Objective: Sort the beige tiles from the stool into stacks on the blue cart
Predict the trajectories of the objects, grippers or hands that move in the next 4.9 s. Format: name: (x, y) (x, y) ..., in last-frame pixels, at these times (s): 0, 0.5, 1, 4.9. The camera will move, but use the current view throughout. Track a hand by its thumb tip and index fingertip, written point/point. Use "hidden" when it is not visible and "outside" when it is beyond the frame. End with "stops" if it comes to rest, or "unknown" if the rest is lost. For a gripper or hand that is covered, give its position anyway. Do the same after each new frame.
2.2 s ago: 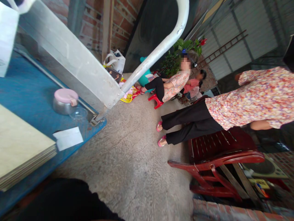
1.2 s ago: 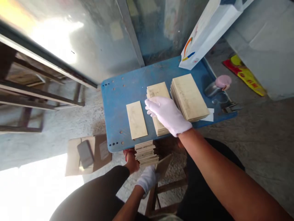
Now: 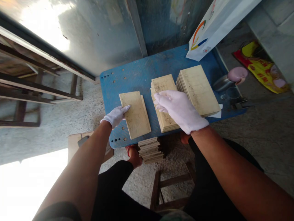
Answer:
beige rectangular tile: (134, 114) (138, 114) (138, 114) (142, 116)
left hand: (131, 106)/(134, 107) (135, 106)/(137, 107) (134, 108)/(130, 115) (154, 179)/(154, 180)
right hand: (155, 95)/(155, 102) (157, 97)/(158, 105) (155, 99)/(156, 106) (150, 121)/(159, 129)

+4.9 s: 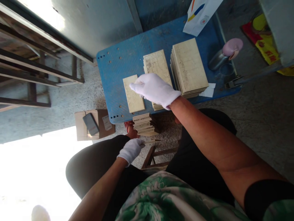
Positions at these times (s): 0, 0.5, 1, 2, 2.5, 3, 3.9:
beige rectangular tile: (150, 141) hidden (48, 124) (99, 82) (124, 84) (129, 83) (133, 91)
left hand: (144, 146)/(144, 147) (98, 146)/(94, 150) unknown
right hand: (128, 85)/(138, 94) (120, 140)/(126, 132) (115, 108)/(119, 114) (124, 72)/(129, 85) (139, 44)/(140, 60) (144, 47)/(143, 60) (141, 51)/(144, 60)

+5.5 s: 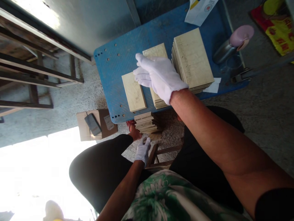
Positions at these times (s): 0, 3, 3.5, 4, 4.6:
beige rectangular tile: (154, 137) hidden (130, 91) (131, 91) (131, 88)
right hand: (131, 48)/(140, 65) (143, 56)/(145, 68) (141, 60)/(143, 71) (141, 60)/(143, 72) (139, 56)/(144, 68)

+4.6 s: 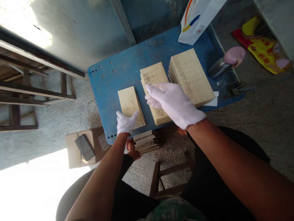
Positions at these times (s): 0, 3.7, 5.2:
beige rectangular tile: hidden (156, 161) (126, 128)
left hand: (136, 114)/(117, 112) (153, 167)/(148, 167) (114, 132)/(120, 130)
right hand: (143, 83)/(147, 94) (140, 100)/(147, 112) (132, 115)/(137, 129)

